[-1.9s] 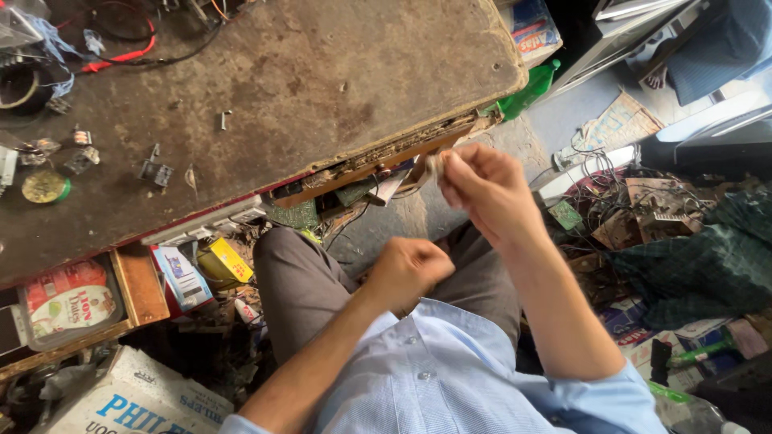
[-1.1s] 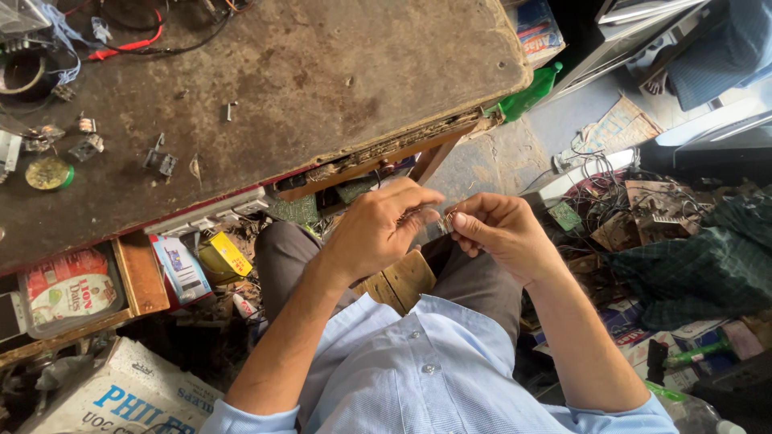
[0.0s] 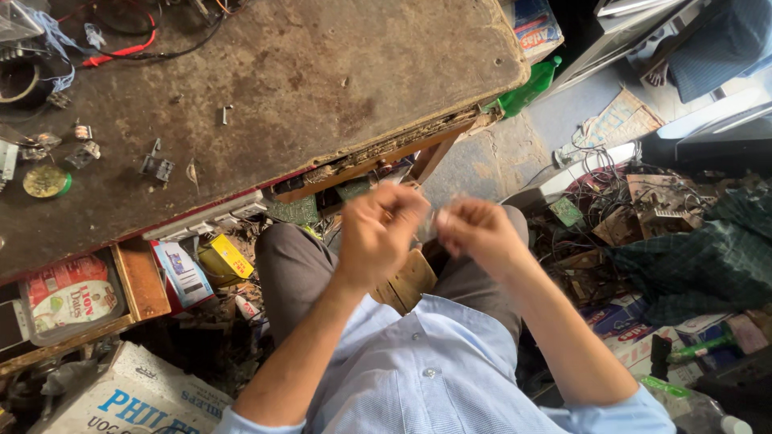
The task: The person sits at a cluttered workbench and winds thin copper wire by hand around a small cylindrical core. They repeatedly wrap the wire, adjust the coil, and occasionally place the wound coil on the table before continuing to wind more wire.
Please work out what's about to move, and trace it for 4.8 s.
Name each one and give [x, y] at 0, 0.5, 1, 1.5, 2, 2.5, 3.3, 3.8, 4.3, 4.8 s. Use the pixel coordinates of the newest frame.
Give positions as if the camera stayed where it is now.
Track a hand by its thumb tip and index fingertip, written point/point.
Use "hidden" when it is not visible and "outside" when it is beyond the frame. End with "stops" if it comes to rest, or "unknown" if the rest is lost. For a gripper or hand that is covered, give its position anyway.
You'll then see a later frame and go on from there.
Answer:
small white cylindrical core: [440, 219] [432, 260] [453, 228] [446, 219] [453, 232] [455, 253] [449, 222] [438, 215] [435, 205] [442, 200]
copper wire bundle: [390, 216] [357, 198] [352, 217] [381, 219] [395, 213] [411, 222] [404, 214] [400, 216] [396, 217] [395, 225]
left hand: [417, 209]/[419, 214] [385, 181]/[389, 190] [377, 202]/[379, 212] [413, 215]/[413, 177] [427, 214]/[437, 179] [446, 229]/[461, 193] [439, 213]/[434, 203] [446, 227]/[436, 206] [433, 217]/[424, 199] [430, 218]/[426, 223]
right hand: [439, 217]/[438, 223] [437, 251]/[437, 259] [472, 210]/[462, 216] [461, 208]/[449, 211] [467, 216]/[452, 221] [464, 236]/[450, 239] [464, 215]/[450, 206] [454, 213]/[448, 203] [456, 218]/[451, 186] [446, 210]/[443, 191]

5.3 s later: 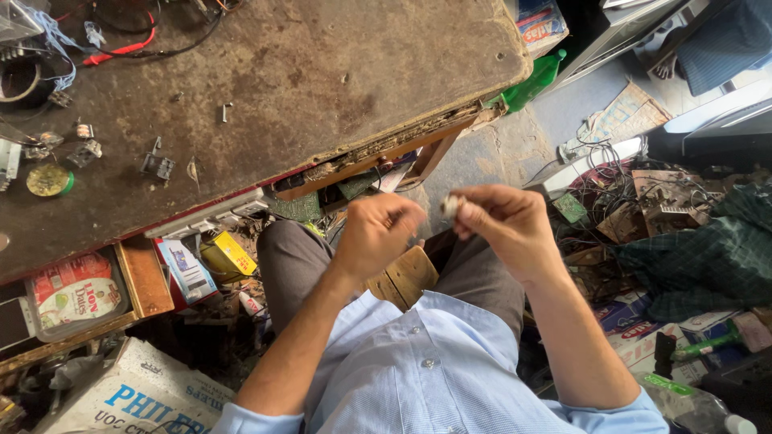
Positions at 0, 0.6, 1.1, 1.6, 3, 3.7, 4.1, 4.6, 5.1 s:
small white cylindrical core: [450, 206] [431, 133] [416, 75] [398, 81] stops
copper wire bundle: hidden hidden [308, 218] [357, 237] [433, 185] [413, 204] [430, 210] [413, 213] [367, 149]
left hand: [423, 212]/[423, 213] [306, 187]/[310, 195] [313, 185]/[331, 171] [373, 211]/[377, 185] [414, 191]/[404, 170] [421, 218]/[429, 198] [435, 224]/[439, 197] [420, 224]/[423, 201] [380, 154]/[370, 141]
right hand: [461, 213]/[452, 197] [462, 156]/[462, 140] [381, 108]/[407, 34] [417, 197]/[408, 204] [422, 203]/[410, 202] [443, 172]/[438, 165] [456, 160]/[439, 146] [443, 152]/[437, 145] [424, 245]/[412, 236]

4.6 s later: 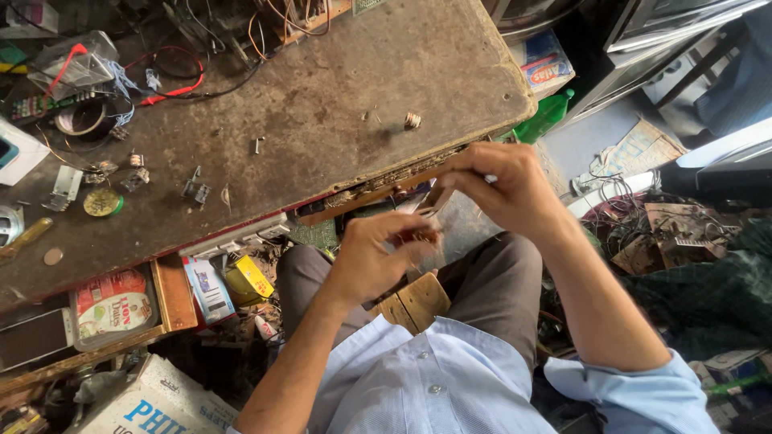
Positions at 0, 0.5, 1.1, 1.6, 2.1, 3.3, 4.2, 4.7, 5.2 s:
small white cylindrical core: [413, 121] [413, 121] [413, 121] [413, 121] [413, 121] [413, 121] [413, 249] [398, 272] [373, 282]
copper wire bundle: [422, 236] [387, 178] [394, 206] [405, 204] [438, 236] hidden [312, 113] stops
left hand: [430, 248]/[433, 227] [394, 184]/[385, 172] [403, 210]/[389, 195] [408, 203]/[397, 185] [424, 235]/[419, 203] [341, 131]/[324, 84] [410, 268]/[404, 240] [407, 302]/[394, 285] [367, 323]/[363, 304]
right hand: [451, 183]/[446, 177] [434, 268]/[422, 260] [442, 282]/[431, 272] [431, 278]/[416, 269] [433, 198]/[427, 195] [400, 124]/[389, 82] [426, 243]/[417, 236] [428, 284]/[424, 266] [402, 293]/[393, 287]

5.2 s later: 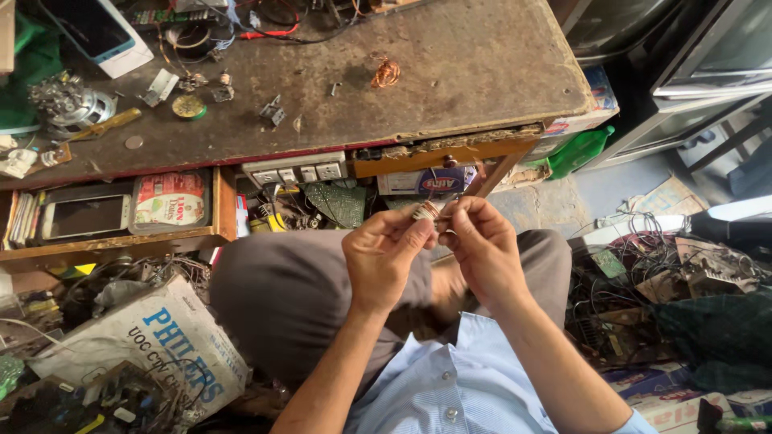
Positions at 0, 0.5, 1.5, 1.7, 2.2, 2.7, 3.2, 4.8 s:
small white cylindrical core: [425, 213] [405, 210] [468, 167] [467, 162] [438, 159] [389, 177] [401, 173] [532, 228]
left hand: [427, 225]/[425, 209] [392, 223]/[390, 194] [484, 162]/[491, 134] [490, 150]/[487, 130] [457, 143]/[456, 134] [380, 168]/[388, 169] [390, 162]/[399, 166] [364, 172]/[371, 182]
right hand: [462, 208]/[453, 203] [437, 214]/[441, 166] [492, 165]/[503, 151] [509, 157]/[512, 136] [529, 156]/[517, 162] [492, 162]/[483, 181] [537, 109]/[541, 128] [616, 77]/[612, 93]

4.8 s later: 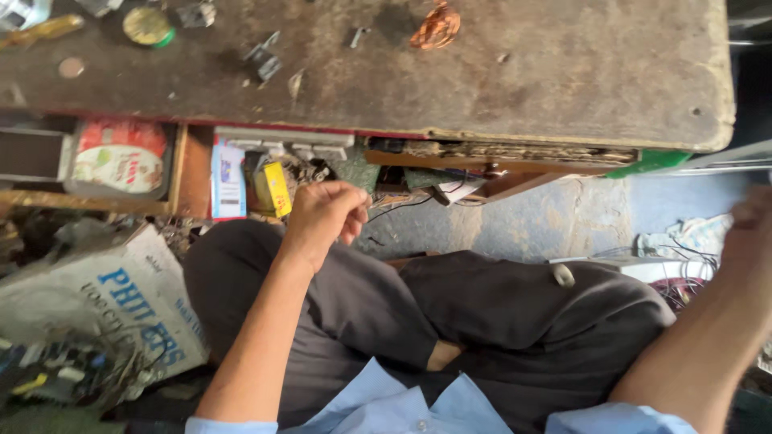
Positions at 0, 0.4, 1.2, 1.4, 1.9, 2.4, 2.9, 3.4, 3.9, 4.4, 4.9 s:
small white cylindrical core: [563, 276] [561, 198] [671, 250] [632, 244] [491, 223] [570, 238] [707, 263] [596, 254] [505, 246] [572, 218] [544, 221]
copper wire bundle: [437, 27] [437, 27] [437, 27] [449, 27] [452, 86] [475, 138] [470, 118] [451, 114] [450, 112] [493, 111] [499, 128]
left hand: [364, 185]/[371, 198] [377, 176]/[378, 183] [495, 38]/outside [486, 29]/outside [489, 84]/[460, 34] [520, 128]/[490, 109] [499, 136]/[481, 85] [432, 91]/[463, 85] [430, 90]/[460, 84] [502, 114]/[502, 96] [529, 88]/[526, 77]
right hand: outside/[762, 156] [724, 144]/[709, 168] outside [696, 208]/[694, 202] [572, 142]/[572, 134] [532, 171]/[525, 164] outside unknown

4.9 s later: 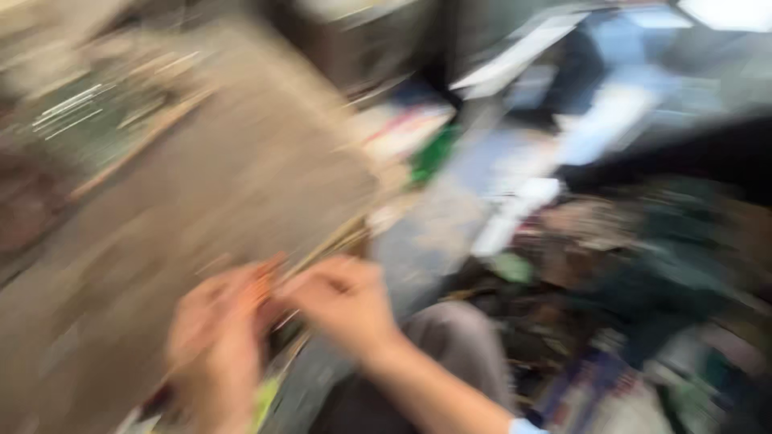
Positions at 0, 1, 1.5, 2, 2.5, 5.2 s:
copper wire bundle: [262, 283] [295, 248] [291, 284] [225, 369] hidden [403, 159]
left hand: [228, 268]/[227, 255] [273, 249]/[281, 244] [274, 274]/[285, 265] [199, 350]/[214, 345] outside [408, 148]/[404, 148]
right hand: [299, 290]/[296, 292] [322, 259]/[317, 258] [302, 294]/[287, 271] outside outside unknown

